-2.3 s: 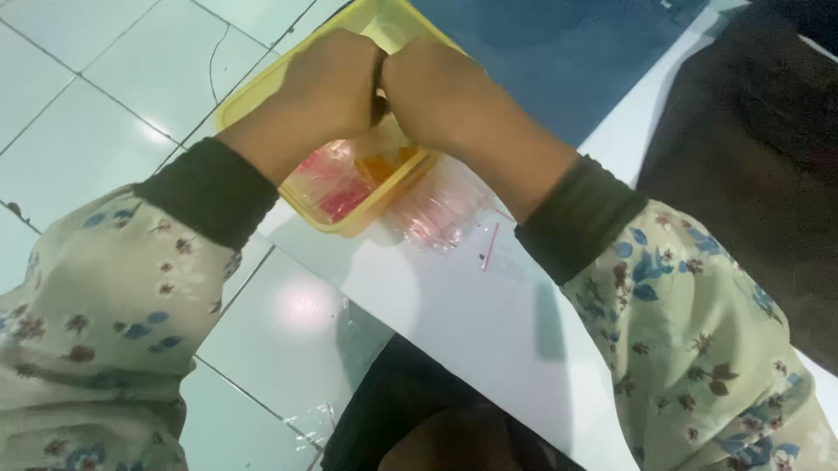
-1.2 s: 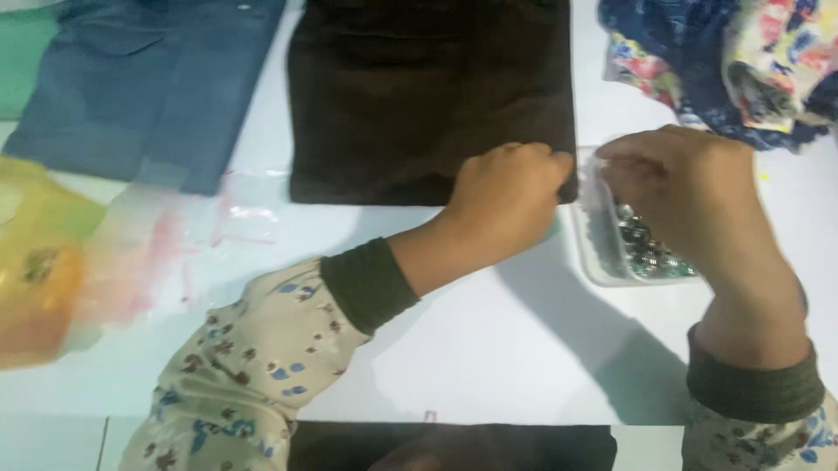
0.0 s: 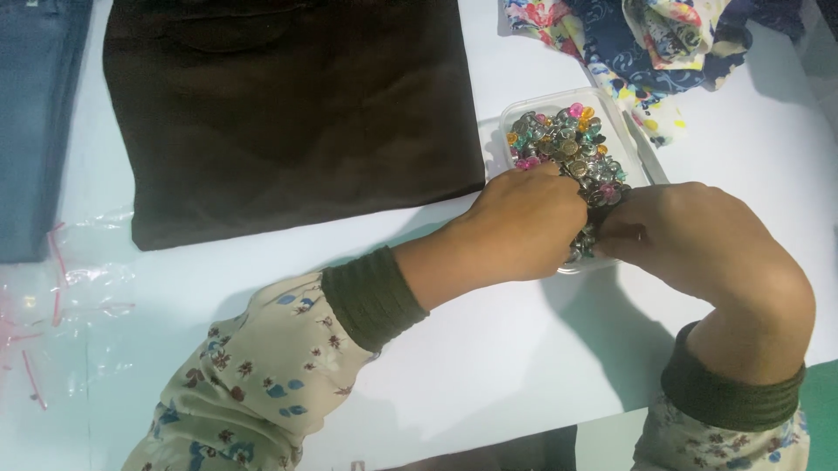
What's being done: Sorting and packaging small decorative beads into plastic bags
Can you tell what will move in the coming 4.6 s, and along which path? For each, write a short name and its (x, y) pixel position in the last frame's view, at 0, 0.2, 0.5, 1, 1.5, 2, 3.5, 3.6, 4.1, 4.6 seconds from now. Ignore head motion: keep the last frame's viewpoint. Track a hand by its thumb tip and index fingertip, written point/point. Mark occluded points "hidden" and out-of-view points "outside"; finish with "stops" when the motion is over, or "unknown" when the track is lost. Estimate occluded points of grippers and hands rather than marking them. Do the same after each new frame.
teal bead: hidden hidden hidden (582, 179) (358, 268) hidden (287, 240) stops
left hand: (541, 229)/(543, 248) (563, 241)/(549, 237) (569, 236)/(540, 241) (548, 202)/(526, 198) (313, 258)/(302, 268) (268, 240)/(258, 248) (555, 235)/(567, 245) (539, 230)/(553, 249) (555, 232)/(558, 253) (563, 239)/(563, 247)
right hand: (613, 241)/(607, 254) (607, 247)/(598, 250) (622, 247)/(609, 257) (579, 180)/(586, 168) (346, 278)/(351, 262) (293, 250)/(281, 242) (617, 217)/(624, 217) (629, 236)/(621, 233) (621, 245)/(618, 243) (606, 252)/(606, 250)

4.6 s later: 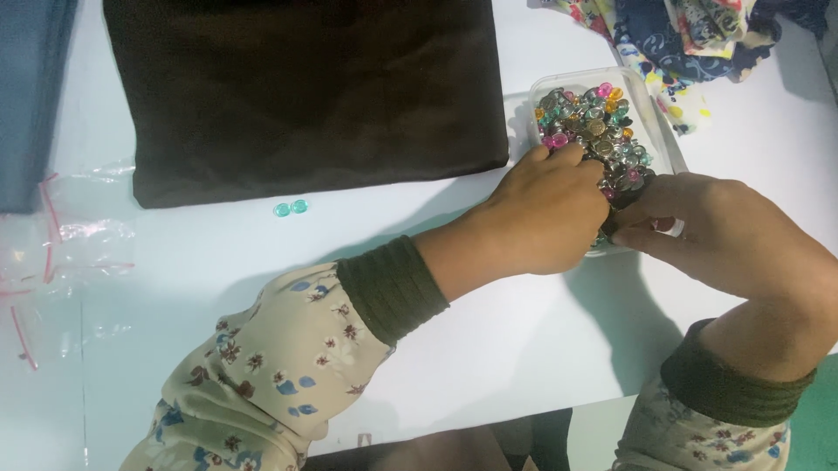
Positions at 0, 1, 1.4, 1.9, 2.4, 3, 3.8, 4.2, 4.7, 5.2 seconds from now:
teal bead: hidden hidden hidden hidden hidden hidden hidden hidden (347, 229) (308, 220)
left hand: (581, 222)/(578, 230) (566, 219)/(571, 233) (558, 216)/(564, 249) (569, 216)/(575, 240) (577, 220)/(563, 231) (568, 233)/(578, 233) (576, 235)/(573, 236) (545, 223)/(545, 224) (244, 234)/(231, 225) (270, 239)/(258, 229)
right hand: (623, 236)/(622, 235) (623, 235)/(607, 232) (606, 247)/(597, 243) (607, 242)/(589, 234) (601, 248)/(589, 239) (628, 226)/(616, 203) (606, 246)/(600, 232) (595, 216)/(599, 194) (332, 241)/(334, 230) (298, 227)/(286, 218)

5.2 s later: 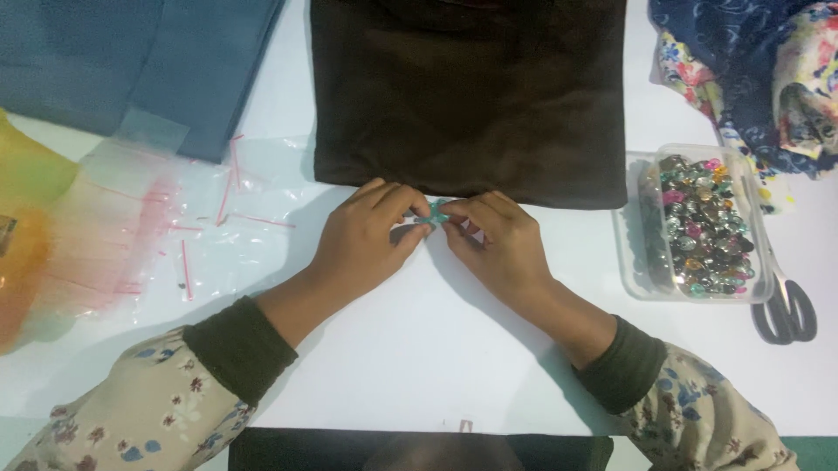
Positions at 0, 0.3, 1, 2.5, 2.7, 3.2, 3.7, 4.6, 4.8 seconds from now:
left hand: (422, 226)/(424, 215) (481, 233)/(486, 233) (665, 172)/(659, 164) (682, 182)/(672, 185) (687, 184)/(675, 188) (708, 169)/(703, 170) (709, 169)/(698, 172) (707, 172)/(700, 171) (692, 185)/(686, 179)
right hand: (448, 221)/(444, 211) (502, 191)/(521, 207) (730, 176)/(706, 162) (727, 204)/(729, 181) (724, 200)/(724, 182) (730, 202)/(720, 188) (767, 195)/(740, 173) (730, 177)/(741, 164) (698, 164)/(724, 160)

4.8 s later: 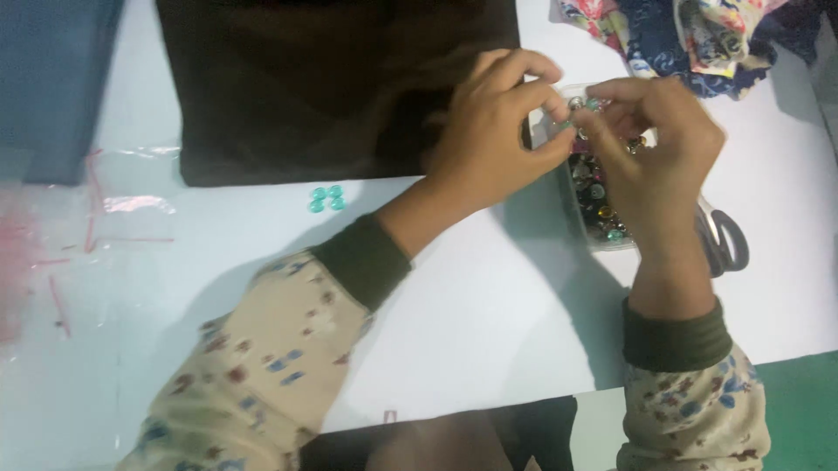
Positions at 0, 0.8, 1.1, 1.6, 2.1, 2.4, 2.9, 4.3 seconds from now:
teal bead: (593, 103) (339, 218) stops
left hand: (568, 127)/(557, 123) (313, 234)/(306, 224) (318, 239)/(311, 224) (502, 165)/(502, 168) (564, 135)/(552, 114) (567, 125)/(559, 114) (567, 125)/(559, 122) (578, 133)/(579, 123)
right hand: (575, 104)/(597, 95) (336, 226)/(332, 212) (342, 228)/(333, 215) (585, 112)/(582, 93) (663, 118)/(650, 105) (628, 142)/(631, 125) (628, 153)/(630, 126) (618, 135)/(614, 138)

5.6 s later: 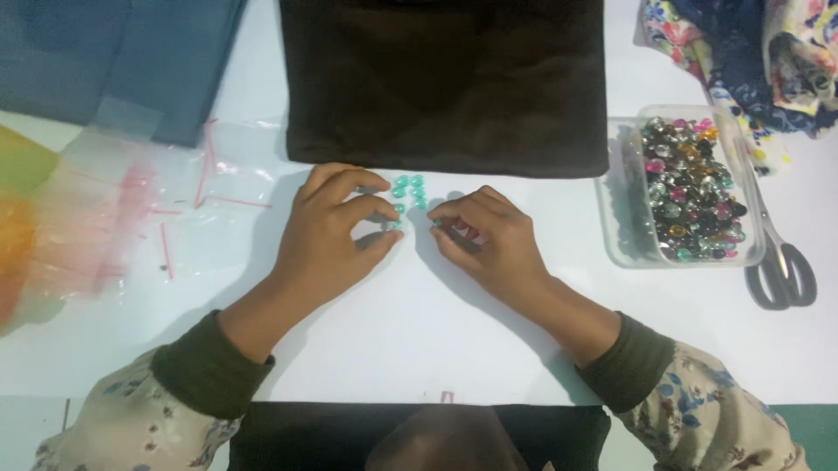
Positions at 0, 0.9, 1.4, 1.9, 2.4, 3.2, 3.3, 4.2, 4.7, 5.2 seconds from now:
small clear zip bag: (192, 249) hidden hidden (177, 256) (141, 228) (419, 127) (403, 132) (362, 180) (358, 197) (348, 214)
left hand: (390, 233)/(390, 220) (284, 238)/(270, 223) (179, 300)/(133, 228) (166, 274)/(124, 226) (157, 246)/(80, 197) (375, 111)/(387, 111) (364, 113)/(372, 117) (400, 207)/(384, 139) (372, 248)/(383, 163) (372, 272)/(393, 186)
right hand: (436, 226)/(432, 215) (304, 282)/(301, 271) (192, 279)/(177, 242) (208, 253)/(202, 229) (147, 231)/(149, 228) (423, 137)/(445, 132) (417, 139)/(452, 115) (388, 167)/(404, 170) (374, 209)/(390, 194) (371, 233)/(362, 240)

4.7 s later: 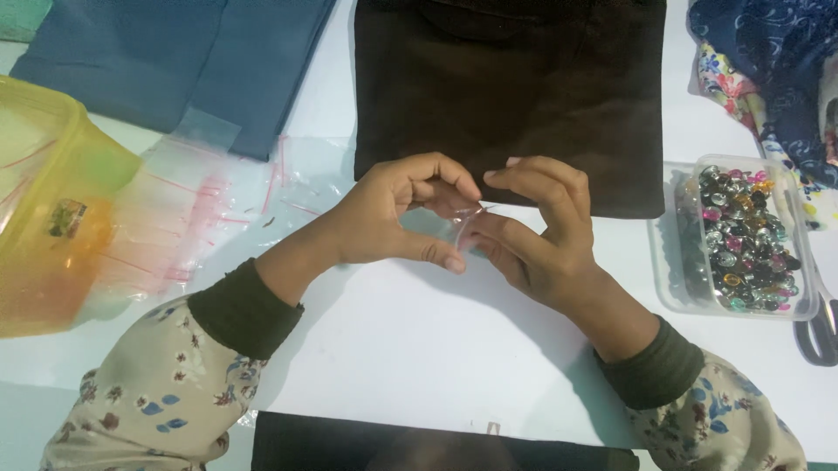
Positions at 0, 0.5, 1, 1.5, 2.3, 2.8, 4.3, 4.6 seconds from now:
small clear zip bag: (445, 222) (434, 238) (422, 232) (418, 211) (428, 212) (450, 240) (450, 240) (440, 219)
left hand: (464, 274)/(477, 192) (458, 298)/(483, 215) (453, 283)/(468, 216) (450, 246)/(457, 193) (464, 246)/(464, 179) (487, 273)/(493, 210) (489, 269)/(492, 207) (482, 242)/(478, 185)
right hand: (464, 236)/(477, 221) (460, 259)/(454, 266) (453, 253)/(450, 255) (500, 211)/(491, 209) (491, 243)/(488, 230) (485, 248)/(483, 236) (491, 242)/(479, 237) (498, 219)/(494, 214)

